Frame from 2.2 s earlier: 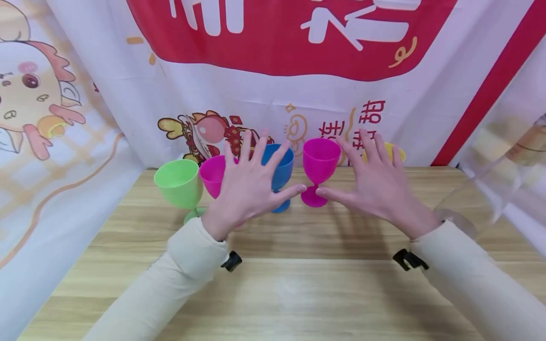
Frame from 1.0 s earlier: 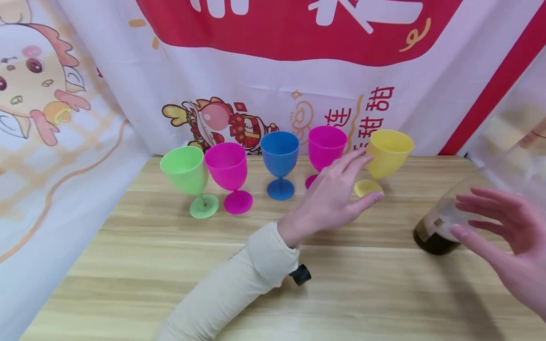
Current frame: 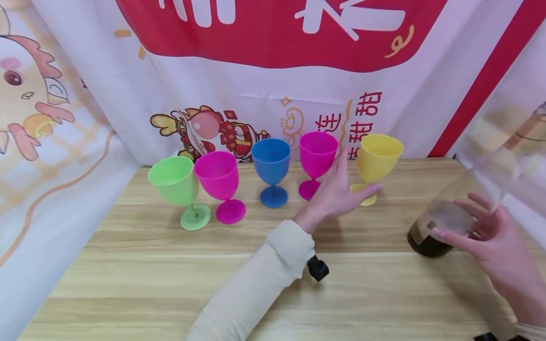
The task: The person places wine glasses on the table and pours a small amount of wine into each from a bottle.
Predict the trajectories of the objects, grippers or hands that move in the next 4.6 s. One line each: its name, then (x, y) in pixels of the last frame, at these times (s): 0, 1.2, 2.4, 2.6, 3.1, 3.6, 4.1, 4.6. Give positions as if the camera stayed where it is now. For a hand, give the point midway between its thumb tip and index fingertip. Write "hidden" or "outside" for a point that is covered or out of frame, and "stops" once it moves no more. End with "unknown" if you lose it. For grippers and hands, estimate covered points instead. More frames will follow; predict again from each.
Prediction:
clear glass wine bottle: (465, 205) (464, 204) (467, 204) (464, 204) (459, 180) (470, 159) stops
left hand: (360, 162) (374, 141) (372, 148) stops
right hand: (449, 211) (433, 222) (442, 219) (442, 218) (449, 188) (453, 173) (464, 175) (469, 171)

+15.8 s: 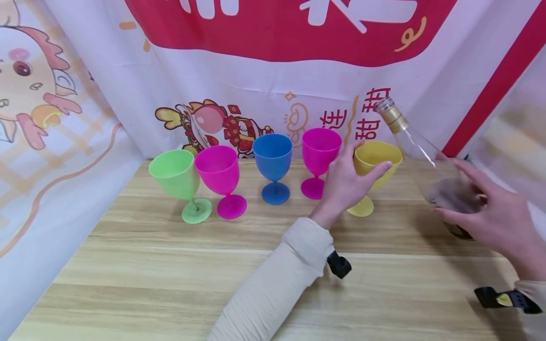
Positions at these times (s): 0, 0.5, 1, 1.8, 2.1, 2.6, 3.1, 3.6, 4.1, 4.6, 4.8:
clear glass wine bottle: (437, 176) (427, 175) (444, 174) (455, 176) stops
yellow plastic goblet: (374, 172) (375, 171) (377, 169) (386, 165) stops
magenta plastic goblet: (320, 158) (320, 158) (320, 158) (320, 158) (320, 158) (320, 158) (320, 158) (322, 159) (328, 159) (334, 163) (334, 163)
left hand: (371, 151) (373, 151) (376, 149) (382, 142) (383, 139) (379, 143) (335, 136) (325, 130) (327, 132) (332, 137) (333, 139)
right hand: (435, 187) (426, 189) (432, 192) (439, 202) (440, 200) (440, 199) (440, 197) (441, 198) (438, 197) stops

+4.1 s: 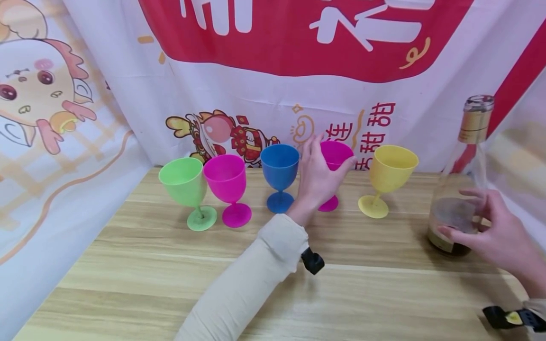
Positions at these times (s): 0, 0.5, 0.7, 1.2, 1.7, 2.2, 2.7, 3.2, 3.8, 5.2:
clear glass wine bottle: (459, 189) (460, 190) (461, 190) (458, 190) (448, 189) (449, 192) (447, 190) (439, 191) (440, 189) (443, 185)
magenta plastic goblet: (334, 170) (339, 174) (340, 174) (340, 178) stops
left hand: (333, 144) (338, 148) (339, 150) (337, 156) (337, 163) stops
right hand: (443, 210) (443, 208) (442, 207) (444, 208) (438, 208) (449, 208) (456, 197) (458, 197) (464, 194) (469, 191)

